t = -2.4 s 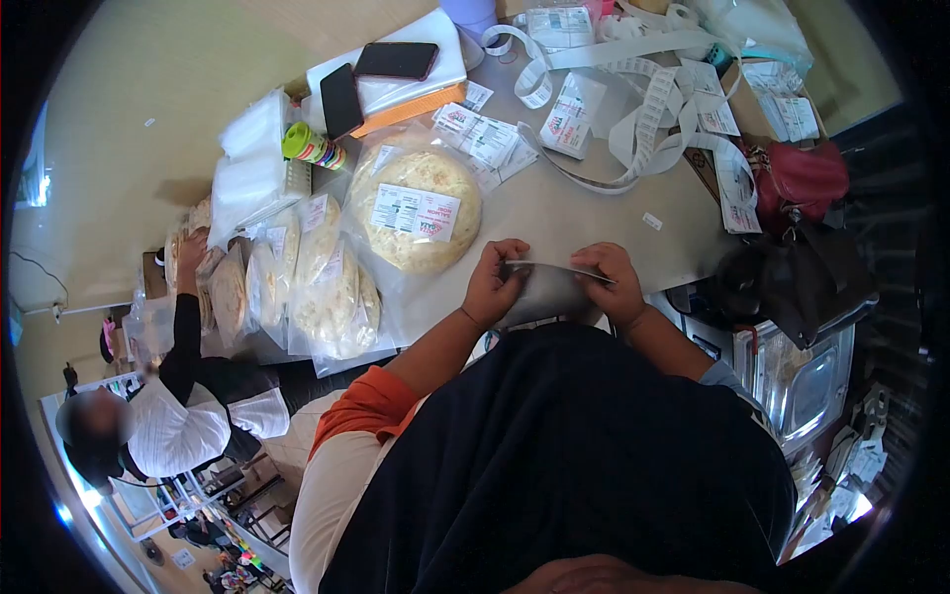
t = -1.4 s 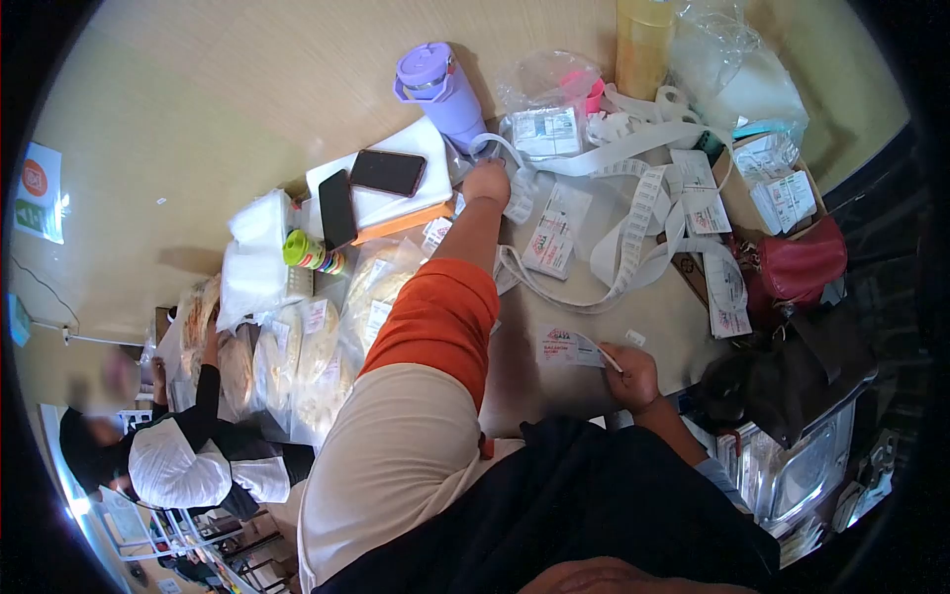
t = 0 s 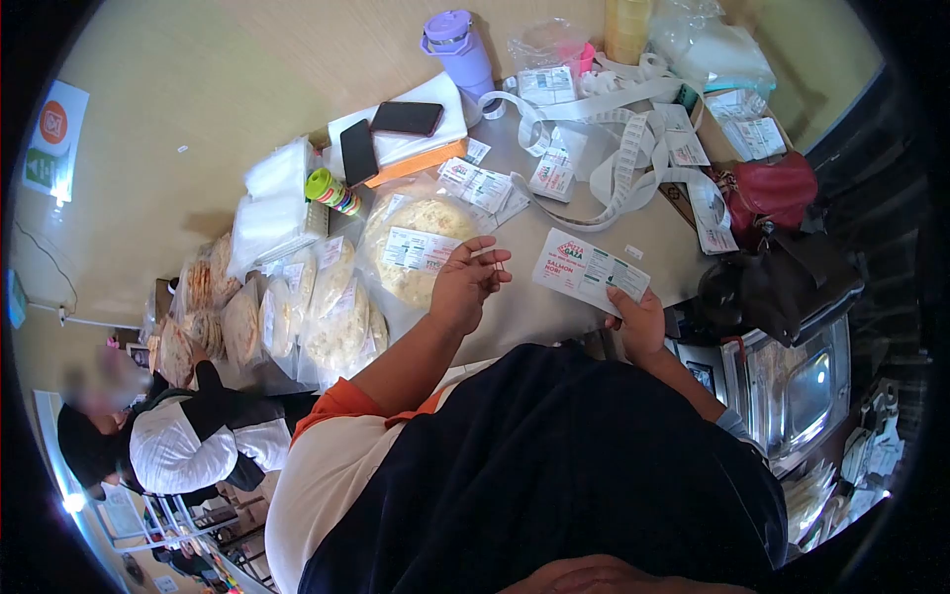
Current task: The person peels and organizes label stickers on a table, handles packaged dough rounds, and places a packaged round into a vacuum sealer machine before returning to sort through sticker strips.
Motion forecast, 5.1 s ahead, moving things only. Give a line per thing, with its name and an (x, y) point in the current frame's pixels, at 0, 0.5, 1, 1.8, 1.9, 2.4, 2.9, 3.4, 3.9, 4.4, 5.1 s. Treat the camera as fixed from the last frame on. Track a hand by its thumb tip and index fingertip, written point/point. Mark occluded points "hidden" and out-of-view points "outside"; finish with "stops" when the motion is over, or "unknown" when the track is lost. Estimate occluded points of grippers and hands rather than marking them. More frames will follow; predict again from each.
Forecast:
thin stack of printed labels: (591, 272) (584, 284) (588, 291) (673, 247) stops
bagged labeled dough round: (332, 278) (332, 278) (332, 278) (332, 278) (332, 278) (332, 283) (464, 298) (519, 302) (515, 304) hidden hidden
bagged labeled dough round: (278, 316) (278, 316) (278, 316) (278, 316) (278, 316) (278, 316) (278, 316) (287, 313) (271, 354) (518, 304) (522, 301)
bagged labeled dough round: (417, 248) (417, 248) (417, 248) (417, 248) (417, 248) (417, 248) (417, 248) (417, 248) (417, 248) (417, 248) (401, 232)
left hand: (492, 267)/(495, 248) (541, 274)/(533, 240) (567, 286)/(558, 248) (468, 293)/(451, 291) (425, 297)/(400, 304) (354, 260)/(341, 250) (387, 329)/(392, 326) (289, 359)/(293, 363) (188, 333)/(193, 334) (445, 345)/(452, 349) (408, 273)/(405, 268)
right hand: (613, 287)/(610, 277) (602, 302)/(598, 291) (607, 306)/(605, 297) (677, 271)/(666, 278) (671, 279)/(659, 290) (441, 327)/(445, 339) (525, 332)/(526, 332) (573, 349)/(571, 348) (563, 350)/(559, 349) (576, 341)/(560, 334) (567, 355)/(573, 354)

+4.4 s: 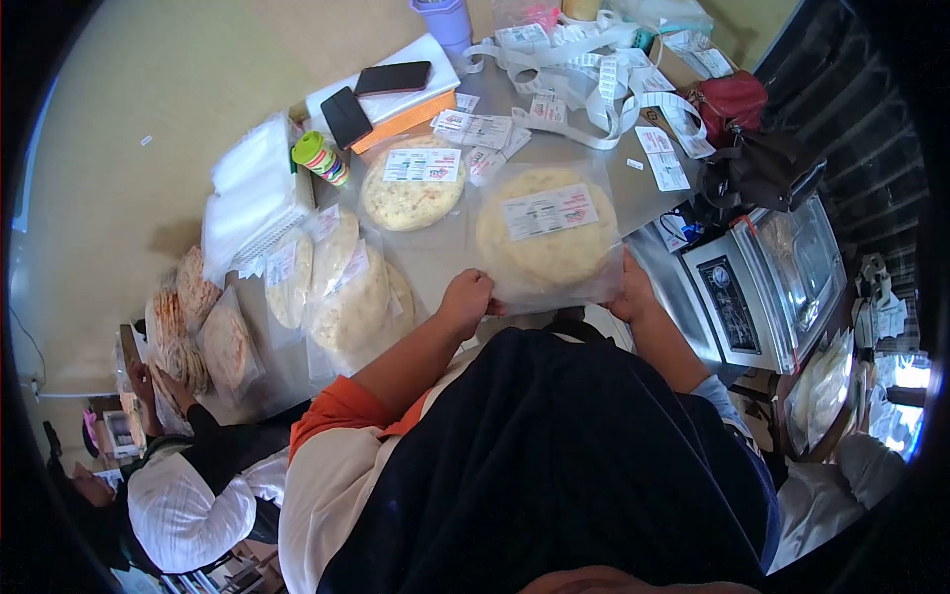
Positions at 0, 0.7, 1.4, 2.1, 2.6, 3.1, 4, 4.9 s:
bagged labeled dough round: (414, 183) (411, 179) (539, 228) (553, 225) (537, 233) (562, 250) (821, 264) (819, 266)
left hand: (490, 275)/(496, 280) (430, 212)/(425, 209) (595, 295)/(608, 259) (511, 241)/(487, 240) (497, 226)/(468, 237) (538, 246)/(525, 239) (823, 234)/(814, 238) (554, 208)/(542, 192)
right hand: (613, 247)/(592, 248) (608, 263)/(609, 264) (593, 241)/(583, 232) (614, 230)/(618, 220) (580, 229)/(590, 227) (608, 246)/(604, 263) (835, 293)/(823, 299) (828, 224)/(827, 214)

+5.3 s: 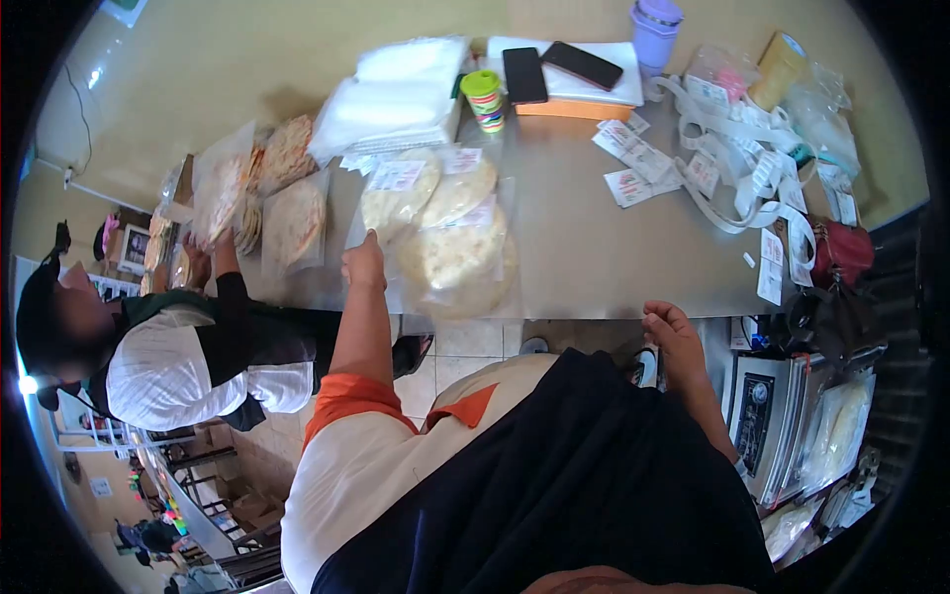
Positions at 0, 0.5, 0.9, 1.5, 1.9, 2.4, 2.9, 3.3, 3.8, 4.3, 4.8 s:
bagged labeled dough round: (399, 193) (406, 192) (349, 191) (618, 278) (619, 278) (612, 262) (613, 274) hidden hidden hidden hidden
bagged labeled dough round: (462, 184) (462, 184) (462, 184) (462, 184) (449, 184) (442, 179) (616, 208) (608, 262) (617, 257) stops
bagged labeled dough round: (456, 245) (456, 245) (456, 245) (456, 245) (456, 245) (456, 245) (456, 245) (456, 245) (448, 242) (452, 236) (528, 218)
left hand: (370, 232)/(358, 254) (357, 238)/(350, 243) (342, 142)/(347, 151) (515, 292)/(513, 293) (390, 214)/(391, 228) (398, 170)/(382, 181) (571, 117)/(580, 131) (559, 293)/(555, 302) (503, 266)/(494, 250) (394, 268)/(388, 277) (493, 111)/(505, 125)
right hand: (652, 317)/(648, 307) (619, 331)/(617, 324) (624, 323)/(621, 316) (679, 291)/(670, 288) (661, 330)/(657, 330) (648, 317)/(646, 312) (722, 283)/(703, 281) (670, 304)/(660, 310) (668, 306)/(681, 297) (675, 298)/(684, 289) (671, 288)/(652, 294)

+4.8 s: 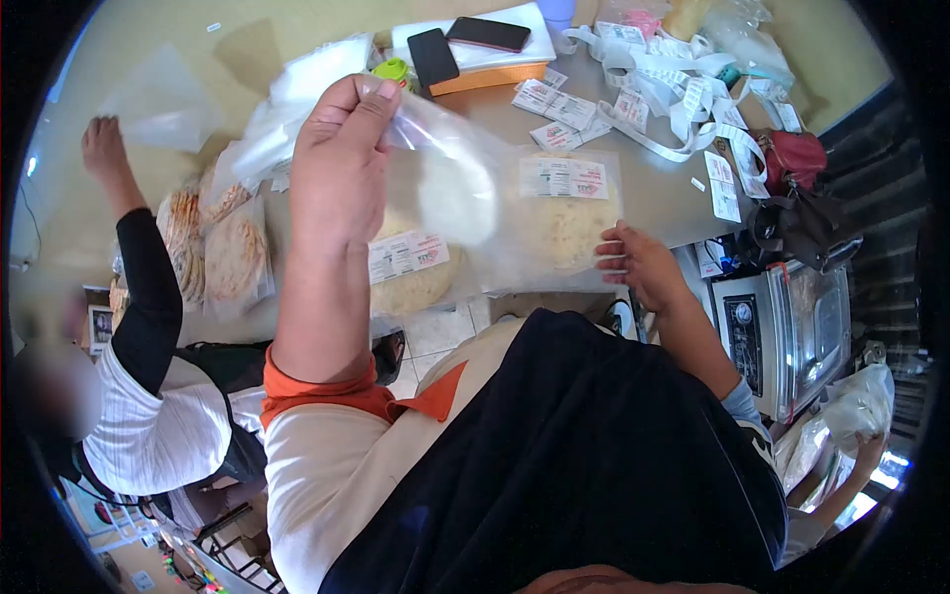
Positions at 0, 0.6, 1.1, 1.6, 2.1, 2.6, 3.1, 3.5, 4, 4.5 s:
bagged labeled dough round: (445, 178) (565, 209) (560, 208) (560, 208) hidden hidden hidden hidden hidden hidden
bagged labeled dough round: (410, 266) (410, 266) (401, 256) (435, 298) (585, 211) (580, 210) (643, 217) (862, 289) (848, 329) (846, 326)
left hand: (379, 75)/(394, 86) (506, 257)/(496, 265) (372, 314)/(372, 318) (382, 178)/(386, 189) (516, 261)/(519, 274) (505, 181)/(520, 204) (570, 204)/(561, 200) (841, 259)/(829, 241) (852, 294)/(842, 301) (850, 291)/(835, 285)
right hand: (621, 223)/(604, 235) (619, 213)/(618, 205) (585, 240)/(594, 195) (589, 234)/(594, 211) (653, 215)/(634, 223) (622, 195)/(603, 203) (658, 208)/(641, 217) (859, 317)/(846, 305) (850, 360)/(841, 352) (855, 359)/(841, 350)

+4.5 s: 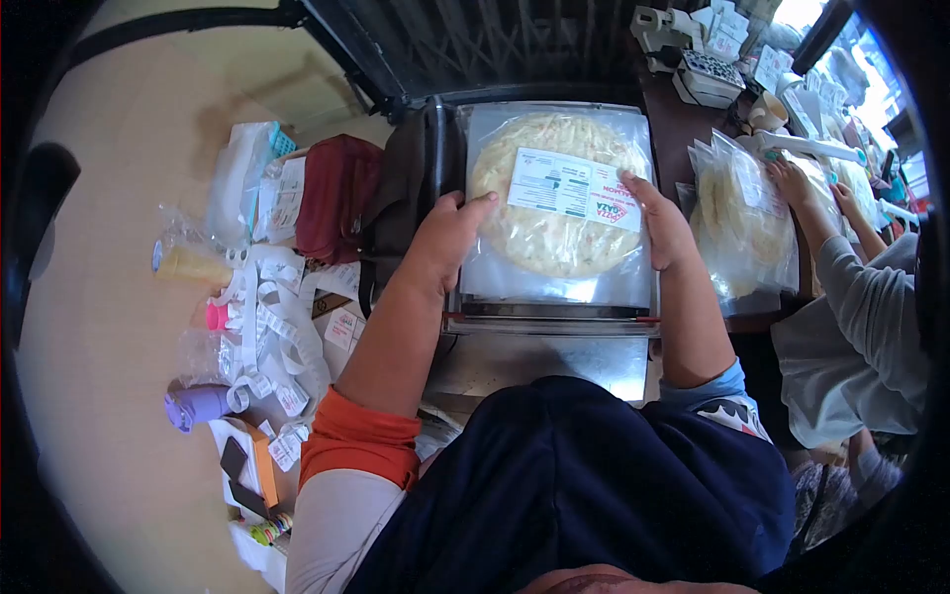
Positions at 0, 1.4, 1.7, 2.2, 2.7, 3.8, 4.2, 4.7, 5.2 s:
bagged labeled dough round: (558, 195) (490, 216) stops
thick stack of printed labels: (285, 448) (285, 448) (281, 452) (292, 499) (365, 530) (343, 507) (344, 507) (355, 522) (346, 526)
banded bundle of printed labels: (305, 455) (305, 455) (305, 455) (305, 455) (305, 455) (305, 455) (305, 455) (305, 455) (312, 474)
left hand: (492, 196)/(489, 200) (378, 559)/(372, 561) (376, 558)/(370, 561) (377, 558)/(370, 560) (364, 535)/(356, 535) (345, 518)/(326, 510) (348, 524)/(333, 520) (358, 540)/(348, 528) (355, 542)/(337, 536)
right hand: (626, 176)/(606, 185) (341, 529)/(332, 516) (290, 453)/(278, 439) (296, 496)/(288, 487) (364, 523)/(360, 514) (345, 500)/(337, 499) (357, 501)/(328, 490) (329, 492)/(312, 490) (304, 468)/(295, 469)

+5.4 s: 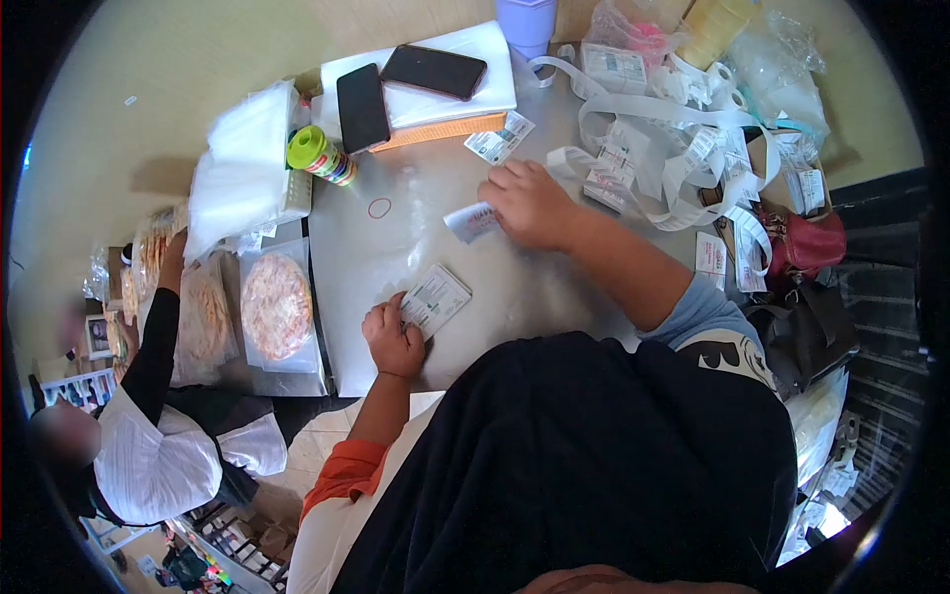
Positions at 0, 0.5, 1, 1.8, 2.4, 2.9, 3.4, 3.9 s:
banded bundle of printed labels: (479, 220) (555, 123) (542, 134) stops
long white sticker strip: (631, 198) (631, 198) (622, 104) (544, 270) (447, 351) (428, 390) (412, 401) (391, 406)
left hand: (409, 326)/(403, 295) (409, 326)/(402, 295) (410, 326)/(402, 296) (408, 327)/(400, 296) (408, 329)/(406, 317) (419, 359)/(408, 344) (392, 363)/(396, 353) (391, 370)/(393, 364)
right hand: (501, 213)/(490, 200) (556, 99)/(546, 97) (592, 137)/(601, 122) (562, 273)/(546, 260) (491, 339)/(475, 330) (480, 362)/(465, 353) (446, 407)/(434, 387) (444, 400)/(439, 380)

